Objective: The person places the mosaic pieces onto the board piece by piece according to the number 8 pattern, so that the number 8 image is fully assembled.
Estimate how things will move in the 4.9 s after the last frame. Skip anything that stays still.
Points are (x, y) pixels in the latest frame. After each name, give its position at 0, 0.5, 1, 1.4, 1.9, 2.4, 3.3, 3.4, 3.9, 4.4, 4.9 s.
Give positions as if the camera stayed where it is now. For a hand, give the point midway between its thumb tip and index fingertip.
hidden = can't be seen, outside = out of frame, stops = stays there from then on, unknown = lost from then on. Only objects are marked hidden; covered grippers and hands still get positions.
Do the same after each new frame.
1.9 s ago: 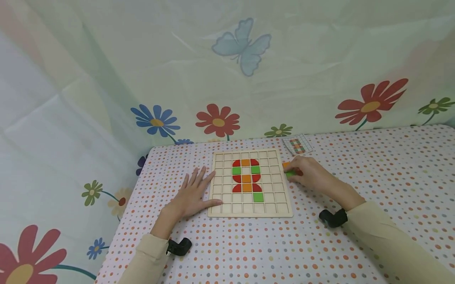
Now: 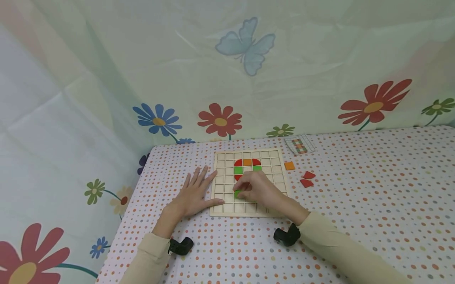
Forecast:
red quarter-circle tile: (306, 183) (306, 183) (306, 183) (306, 183) (306, 183) (306, 183) (310, 184) (306, 185) (264, 200) (261, 207) (260, 207)
right hand: (246, 194) (245, 198) (245, 199) (247, 199) (279, 188) (310, 183) (315, 190) (310, 190) (271, 203) (269, 206) (269, 208)

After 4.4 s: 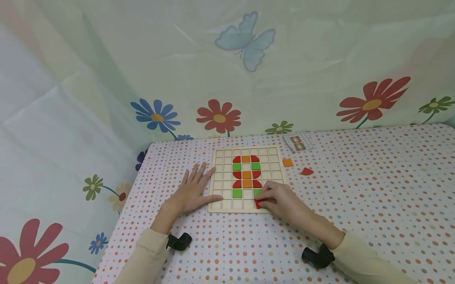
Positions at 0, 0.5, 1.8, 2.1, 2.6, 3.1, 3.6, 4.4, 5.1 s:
orange square tile: (288, 163) (288, 163) (288, 164) (289, 165) (291, 166) (284, 170) (249, 200) (247, 204) (248, 204)
right hand: (267, 203) (267, 204) (295, 165) (296, 167) (297, 168) (290, 171) (255, 200) (255, 204) (261, 201)

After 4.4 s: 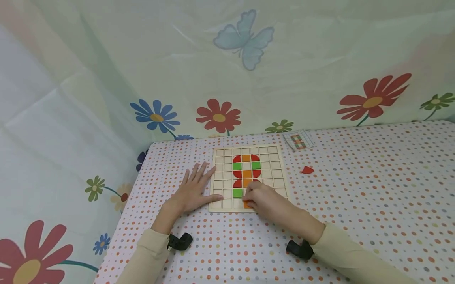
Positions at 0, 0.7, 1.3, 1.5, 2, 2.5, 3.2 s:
red quarter-circle tile: (307, 170) (307, 170) (307, 170) (306, 170) (306, 171) (278, 178) (238, 202)
right hand: (256, 203) (262, 200) (310, 172) (313, 173) (316, 174) (285, 181) (243, 202)

